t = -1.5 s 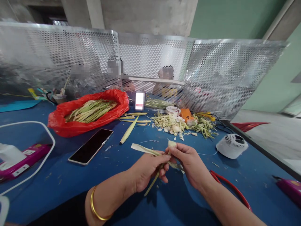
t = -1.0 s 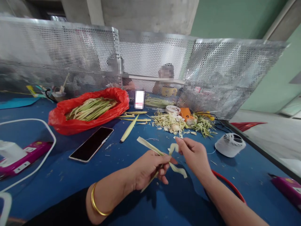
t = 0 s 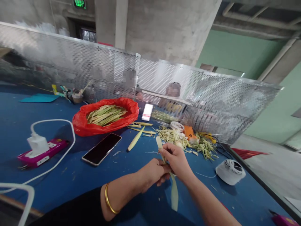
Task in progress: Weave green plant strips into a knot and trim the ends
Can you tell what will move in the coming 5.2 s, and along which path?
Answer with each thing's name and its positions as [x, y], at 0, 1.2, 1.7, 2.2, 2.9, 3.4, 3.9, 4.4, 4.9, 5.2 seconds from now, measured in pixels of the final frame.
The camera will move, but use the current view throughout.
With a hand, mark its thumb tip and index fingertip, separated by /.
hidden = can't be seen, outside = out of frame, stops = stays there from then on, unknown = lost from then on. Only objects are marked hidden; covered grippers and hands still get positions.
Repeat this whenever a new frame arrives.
pale green woven plant strips: [168, 168] [162, 144] [164, 145] [164, 140] [160, 137] [158, 135] [159, 139] [160, 141] [164, 148] [165, 153]
left hand: [174, 168]/[169, 173] [164, 137]/[169, 145] [167, 141]/[169, 151] [167, 139]/[168, 140] [164, 137]/[163, 135] [161, 135]/[158, 133] [164, 136]/[160, 137] [163, 140]/[160, 140] [168, 148]/[166, 152] [168, 154]/[168, 159]
right hand: [160, 149]/[164, 155] [172, 135]/[173, 149] [166, 136]/[165, 144] [175, 134]/[173, 137] [162, 143]/[162, 152] [168, 140]/[166, 144] [162, 144]/[160, 147] [164, 140]/[163, 146] [165, 139]/[165, 146] [168, 138]/[170, 146]

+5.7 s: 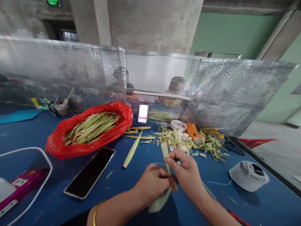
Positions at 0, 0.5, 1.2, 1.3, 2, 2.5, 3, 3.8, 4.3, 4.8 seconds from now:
pale green woven plant strips: [169, 176] [159, 152] [159, 154] [162, 158] [163, 154] [161, 152] [161, 153] [160, 156] [165, 162] [168, 172]
left hand: [173, 181]/[176, 193] [157, 144]/[165, 152] [161, 150]/[162, 154] [162, 149]/[165, 160] [166, 155]/[165, 152] [164, 154]/[159, 149] [161, 151]/[159, 146] [165, 154]/[162, 151] [170, 162]/[168, 167] [170, 170]/[169, 181]
right hand: [167, 157]/[170, 166] [168, 155]/[170, 163] [164, 155]/[168, 165] [166, 151]/[165, 159] [177, 147]/[176, 150] [164, 161]/[163, 169] [163, 161]/[166, 171] [165, 160]/[168, 171] [166, 153]/[167, 161] [168, 154]/[172, 160]

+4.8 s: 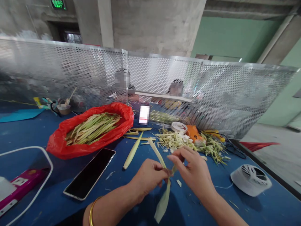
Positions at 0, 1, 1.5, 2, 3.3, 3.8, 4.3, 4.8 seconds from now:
pale green woven plant strips: [169, 174] [169, 172] [161, 148] [159, 146] [163, 149] [162, 152] [170, 165] [170, 167]
left hand: [171, 172]/[170, 183] [174, 171]/[177, 176] [165, 144]/[165, 146] [159, 140]/[163, 147] [166, 149]/[167, 148] [167, 152]/[166, 149] [174, 167]/[172, 170] [173, 169]/[172, 172]
right hand: [170, 155]/[173, 162] [171, 155]/[169, 152] [165, 158]/[163, 154] [173, 153]/[172, 160] [165, 157]/[170, 158] [169, 154]/[170, 161] [171, 151]/[171, 158] [190, 140]/[190, 141]

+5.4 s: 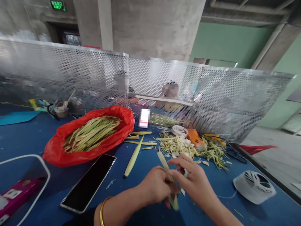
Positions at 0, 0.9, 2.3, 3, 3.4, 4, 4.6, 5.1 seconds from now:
pale green woven plant strips: [171, 179] [160, 160] [172, 166] [163, 159] [173, 165] [173, 166] [171, 163] [171, 166]
left hand: [183, 189]/[179, 198] [163, 152]/[166, 155] [177, 173]/[174, 165] [166, 159]/[164, 159] [174, 171]/[176, 172] [181, 175]/[177, 176] [175, 163]/[172, 166] [175, 168]/[166, 166]
right hand: [171, 169]/[168, 166] [172, 175]/[164, 172] [174, 159]/[176, 167] [166, 171]/[162, 171] [178, 161]/[178, 170] [177, 159]/[180, 168] [186, 162]/[178, 164] [184, 154]/[180, 160]

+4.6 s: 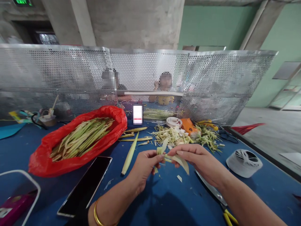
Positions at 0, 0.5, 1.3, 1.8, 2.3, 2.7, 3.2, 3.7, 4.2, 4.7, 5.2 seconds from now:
pale green woven plant strips: [163, 156] [164, 158] [164, 156] [163, 156] [163, 154] [163, 155] [162, 156] [163, 156] [166, 169] [170, 168] [172, 169]
left hand: [167, 155]/[166, 158] [168, 160]/[160, 159] [167, 160]/[160, 160] [166, 160]/[160, 160] [164, 158]/[159, 158] [165, 160]/[159, 157] [165, 162]/[163, 159] [166, 160]/[166, 156] [165, 173]/[165, 163] [174, 179]/[174, 183] [170, 175]/[172, 180]
right hand: [176, 153]/[169, 156] [174, 145]/[171, 151] [172, 159]/[176, 163] [168, 156]/[168, 157] [166, 153]/[164, 158] [167, 155]/[165, 159] [165, 156]/[163, 162] [168, 157]/[166, 158] [164, 161]/[168, 167] [166, 160]/[168, 164] [169, 152]/[172, 160]

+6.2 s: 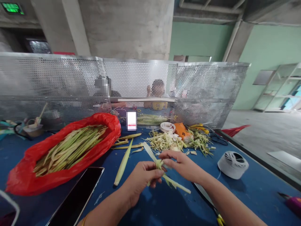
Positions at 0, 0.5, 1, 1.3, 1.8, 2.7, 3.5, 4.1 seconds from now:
pale green woven plant strips: [159, 166] [156, 162] [155, 172] [158, 176] [153, 177] [159, 178] [171, 199] [173, 209]
left hand: [166, 171]/[166, 173] [163, 164]/[162, 168] [164, 175]/[163, 175] [166, 181]/[167, 179] [161, 176]/[162, 180] [164, 184]/[157, 171] [179, 201]/[173, 204] [180, 218]/outside
right hand: [164, 160]/[161, 162] [169, 154]/[165, 155] [153, 201]/[153, 206] [157, 198]/[157, 207] [159, 211]/[159, 219] [153, 207]/[156, 218] [169, 181]/[176, 190] [165, 202]/[167, 203]

